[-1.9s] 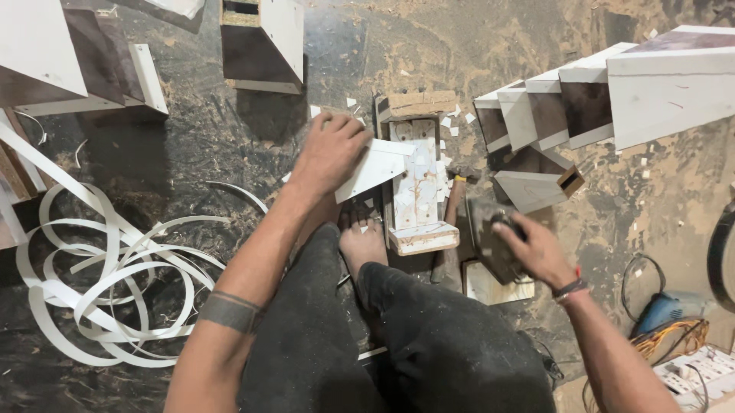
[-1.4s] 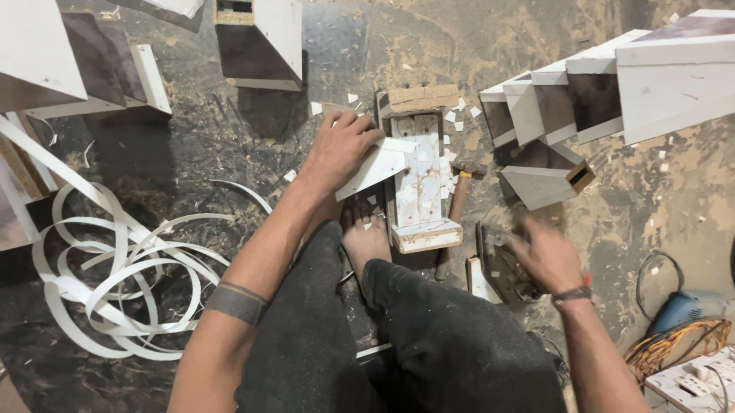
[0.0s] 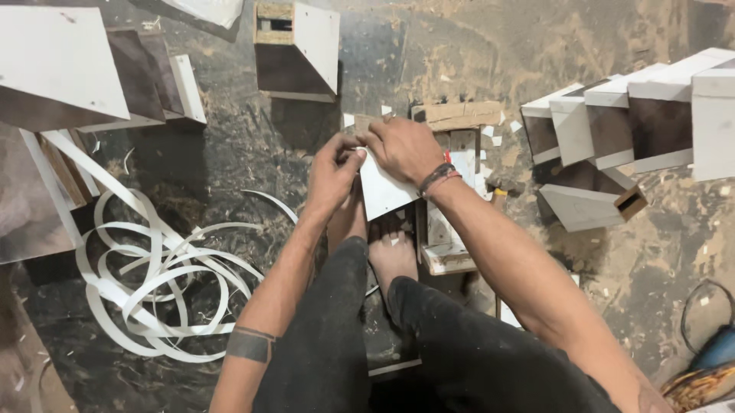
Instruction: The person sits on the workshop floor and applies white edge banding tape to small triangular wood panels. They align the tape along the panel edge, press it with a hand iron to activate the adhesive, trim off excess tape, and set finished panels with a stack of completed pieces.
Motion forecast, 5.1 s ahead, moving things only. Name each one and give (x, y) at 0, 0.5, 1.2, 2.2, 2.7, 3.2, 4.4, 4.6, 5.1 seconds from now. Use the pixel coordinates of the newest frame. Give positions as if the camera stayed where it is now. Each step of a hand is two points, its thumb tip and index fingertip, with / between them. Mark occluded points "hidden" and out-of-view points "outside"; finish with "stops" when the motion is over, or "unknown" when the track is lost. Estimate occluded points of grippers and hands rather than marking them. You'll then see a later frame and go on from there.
white tapered wooden panel piece: (384, 186) (387, 181) (408, 176) (411, 175) (404, 175) (393, 179) (387, 178) (388, 178) (394, 177)
long coiled white edge banding tape: (161, 281) (161, 281) (161, 281) (161, 281) (161, 281) (161, 281) (161, 281) (162, 287) (156, 310)
left hand: (362, 151)/(361, 144) (365, 150)/(363, 137) (407, 200)/(406, 146) (408, 196)/(405, 144) (408, 194)/(407, 143) (375, 192)/(375, 146) (299, 186)/(273, 173) (286, 198)/(271, 193) (392, 201)/(394, 186)
right hand: (363, 135)/(376, 136) (382, 137)/(381, 128) (432, 161)/(426, 152) (442, 160)/(447, 163) (467, 163)/(477, 139) (417, 156)/(421, 150) (414, 153)/(419, 148) (417, 154)/(421, 149) (435, 184)/(437, 170)

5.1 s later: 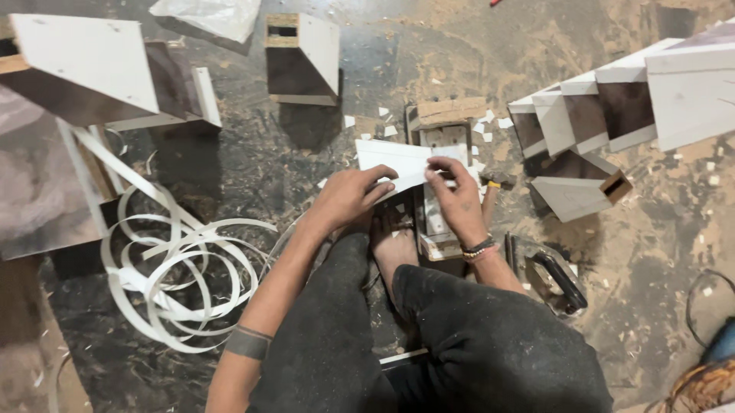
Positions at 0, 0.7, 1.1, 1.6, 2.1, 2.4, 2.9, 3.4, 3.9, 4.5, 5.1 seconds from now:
dark metal hand iron: (548, 279) (548, 279) (548, 279) (548, 279) (547, 244) (482, 212) (435, 200) (405, 203) (388, 205) stops
left hand: (391, 189)/(393, 176) (393, 204)/(390, 181) (387, 203)/(394, 188) (397, 200)/(394, 190) (398, 199)/(394, 189) (399, 198)/(395, 189) (400, 199)/(395, 191) (378, 210)/(371, 200) (367, 205)/(366, 204) (370, 199)/(368, 200) (340, 222)/(330, 204)
right hand: (430, 174)/(432, 162) (437, 169)/(442, 164) (437, 170)/(441, 164) (554, 243)/(560, 240) (575, 235)/(566, 245) (502, 189)/(503, 190) (443, 174)/(454, 175) (407, 178)/(420, 174) (392, 182)/(408, 181) stops

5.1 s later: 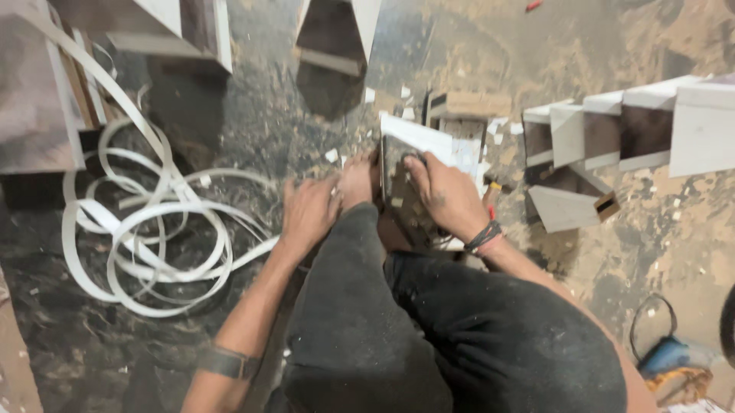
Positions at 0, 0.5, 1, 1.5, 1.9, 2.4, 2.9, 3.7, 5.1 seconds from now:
dark metal hand iron: (408, 189) (411, 189) (410, 189) (411, 189) (418, 191) (450, 196) (519, 224) (553, 276) (553, 276)
white tapered wooden panel piece: (411, 138) (411, 138) (411, 138) (411, 138) (411, 138) (406, 147) (410, 150) (409, 150) (394, 159)
left hand: (343, 197)/(335, 176) (366, 190)/(368, 162) (359, 186)/(364, 151) (356, 182)/(360, 152) (373, 185)/(374, 163) (383, 188)/(379, 178) (386, 191)/(377, 179) (386, 188)/(375, 179) (382, 182)/(374, 173)
right hand: (410, 166)/(420, 166) (408, 163)/(421, 169) (405, 165)/(422, 172) (406, 165)/(420, 171) (415, 172)/(429, 169) (452, 178)/(461, 178) (533, 197)/(527, 205) (448, 191)/(458, 157) (375, 141)/(376, 114)

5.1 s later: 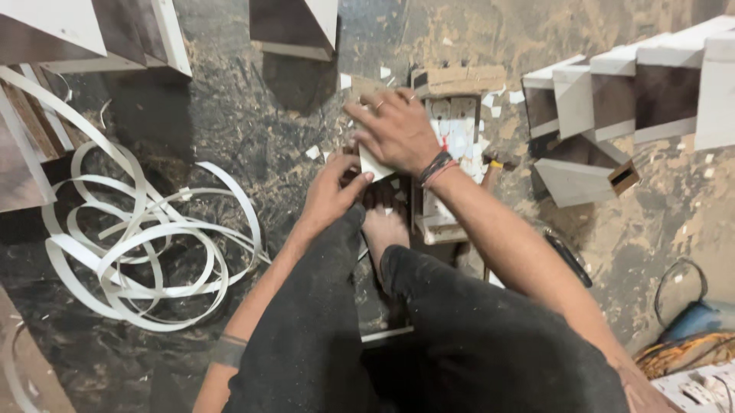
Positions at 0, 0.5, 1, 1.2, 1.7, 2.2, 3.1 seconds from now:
white tapered wooden panel piece: (379, 149) (388, 140) stops
right hand: (354, 134)/(352, 103) (434, 75)/(423, 89) (453, 136)/(447, 136) (443, 141)/(441, 140) (439, 140)/(451, 145) (460, 139)/(463, 150) (395, 164)/(442, 133)

